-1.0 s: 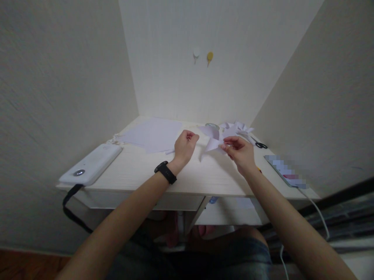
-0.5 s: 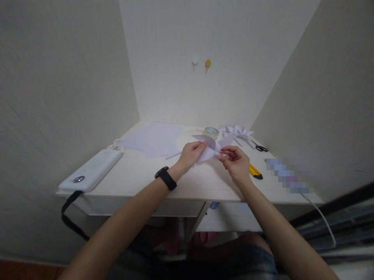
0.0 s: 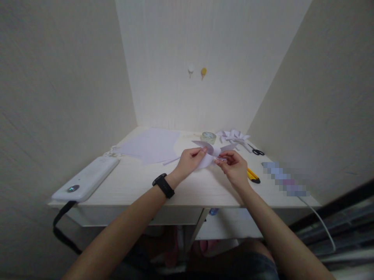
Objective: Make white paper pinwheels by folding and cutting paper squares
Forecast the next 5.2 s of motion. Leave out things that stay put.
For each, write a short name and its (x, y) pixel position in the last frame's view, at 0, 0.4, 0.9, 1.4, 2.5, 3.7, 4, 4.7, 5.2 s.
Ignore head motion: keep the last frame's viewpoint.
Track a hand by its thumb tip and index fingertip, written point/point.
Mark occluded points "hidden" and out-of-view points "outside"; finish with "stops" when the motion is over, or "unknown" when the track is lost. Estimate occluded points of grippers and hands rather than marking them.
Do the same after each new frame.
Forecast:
white paper pinwheel head: (212, 154) (212, 153) (212, 153) (211, 153) (206, 155) (207, 156) (208, 156) (219, 151) (219, 151)
rolled white paper stick: (171, 162) (171, 162) (171, 162) (171, 162) (171, 162) (171, 162) (171, 162) (188, 154) (192, 149)
left hand: (208, 150)/(202, 161) (207, 150)/(204, 160) (208, 150)/(203, 161) (207, 150)/(201, 161) (206, 155)/(204, 151) (206, 157)/(204, 161) (206, 158)/(204, 162) (186, 150)/(183, 153) (187, 151)/(187, 150)
right hand: (214, 160)/(220, 156) (214, 160)/(220, 156) (214, 160)/(220, 156) (214, 160)/(221, 156) (212, 155)/(213, 155) (211, 157)/(209, 160) (211, 158)/(208, 160) (222, 153)/(219, 154) (222, 153)/(219, 153)

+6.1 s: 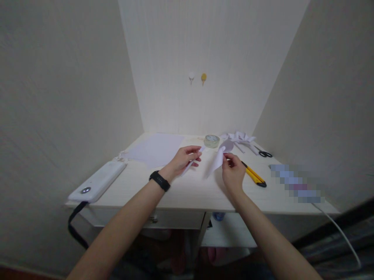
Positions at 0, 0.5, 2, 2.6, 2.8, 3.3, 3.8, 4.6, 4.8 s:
white paper pinwheel head: (221, 154) (215, 157) (213, 158) (215, 162) (215, 161) (212, 161) stops
rolled white paper stick: (193, 160) (194, 161) (188, 174) (187, 173) (187, 174) (190, 175) (196, 180) (199, 180) (202, 180)
left hand: (203, 155)/(202, 150) (207, 157)/(208, 154) (208, 158)/(209, 155) (210, 161)/(209, 155) (210, 162)/(209, 156) (206, 155)/(207, 157) (206, 156)/(203, 163) stops
right hand: (223, 156)/(221, 156) (218, 158)/(216, 158) (216, 161)/(215, 162) (219, 163)/(218, 165) (219, 163)/(217, 164) (217, 162)/(215, 164) (217, 166)/(214, 164) (215, 164)/(212, 165) (215, 164)/(212, 165)

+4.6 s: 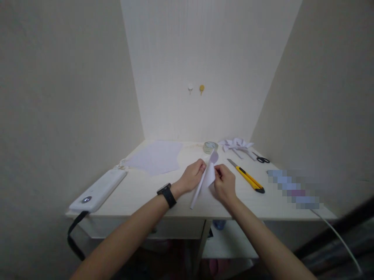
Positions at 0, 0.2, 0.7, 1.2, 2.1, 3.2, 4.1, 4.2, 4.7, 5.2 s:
white paper pinwheel head: (212, 166) (212, 166) (212, 168) (219, 165) (220, 147) (207, 142) (196, 141) (198, 141) (223, 135) (229, 142)
rolled white paper stick: (199, 187) (200, 188) (199, 190) (203, 184) (208, 162) (203, 162) (203, 159) (204, 159) (228, 151) (232, 153)
left hand: (205, 165)/(204, 172) (206, 165)/(204, 171) (208, 166)/(205, 173) (210, 168)/(206, 175) (204, 167)/(206, 172) (203, 163)/(206, 164) (205, 159)/(206, 161) (206, 160)/(207, 161) (204, 169)/(204, 167) (203, 172)/(205, 171)
right hand: (214, 171)/(212, 173) (214, 171)/(211, 173) (214, 173)/(210, 173) (217, 169)/(217, 167) (229, 152)/(229, 147) (214, 160)/(220, 146) (204, 171)/(203, 170) (204, 170)/(203, 170) (229, 153)/(230, 155) (233, 155)/(236, 155)

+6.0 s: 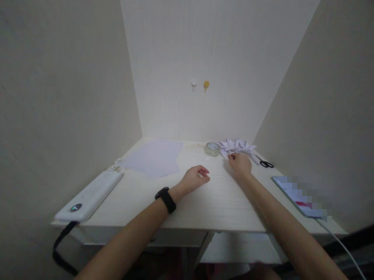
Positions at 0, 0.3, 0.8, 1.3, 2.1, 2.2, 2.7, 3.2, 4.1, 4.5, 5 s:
white paper sheet: (161, 159) (161, 159) (165, 158) (191, 154) (200, 165) (202, 166) (200, 161) (203, 165) (210, 162) (214, 182) (214, 182)
left hand: (207, 178)/(207, 174) (175, 178)/(177, 175) (171, 173)/(166, 177) (187, 150)/(182, 153) (188, 154)/(184, 156) (188, 154)/(183, 156) (183, 153)/(179, 156) (184, 153)/(182, 155) unknown
right hand: (228, 156)/(229, 159) (212, 168)/(213, 171) (215, 171)/(215, 174) (216, 159)/(207, 163) (215, 161)/(211, 158) (216, 161)/(212, 158) (215, 162)/(215, 161) (219, 161)/(218, 161) (218, 164)/(217, 159) (218, 172)/(217, 174) (221, 179)/(215, 174)

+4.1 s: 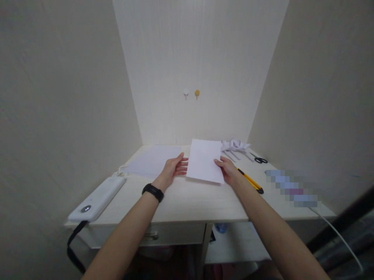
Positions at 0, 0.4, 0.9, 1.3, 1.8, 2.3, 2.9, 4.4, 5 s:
white paper sheet: (205, 161) (210, 178) (210, 178) (213, 177) (211, 174) (214, 183) (194, 176) (199, 175) (199, 167)
right hand: (213, 162)/(212, 158) (213, 170)/(213, 172) (216, 175)/(211, 172) (219, 175)/(213, 169) (219, 176)/(214, 171) (220, 176)/(214, 169) (206, 185)/(201, 171) (198, 156)/(198, 157) (195, 161)/(197, 156)

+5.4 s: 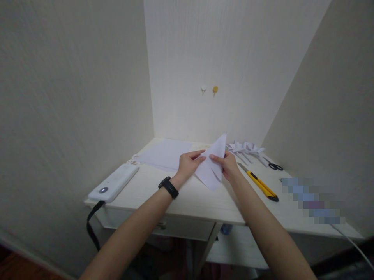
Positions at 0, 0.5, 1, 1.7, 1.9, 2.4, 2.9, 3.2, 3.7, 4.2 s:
white paper sheet: (212, 164) (212, 164) (212, 165) (213, 164) (214, 165) (221, 162) (221, 165) (222, 166) (221, 169) (219, 169)
left hand: (205, 157)/(205, 151) (205, 157)/(205, 151) (205, 157)/(206, 151) (205, 155)/(205, 151) (206, 156)/(206, 152) (215, 155)/(214, 150) (216, 158)/(214, 153) (214, 158)/(213, 150) (216, 151)/(214, 143) (215, 153)/(216, 144)
right hand: (210, 156)/(213, 152) (210, 156)/(213, 152) (210, 157)/(213, 152) (217, 141)/(218, 143) (218, 137)/(220, 138) (220, 138)/(223, 140) (220, 137)/(222, 139) (219, 135)/(222, 138) (217, 134)/(220, 137) (217, 132)/(220, 134)

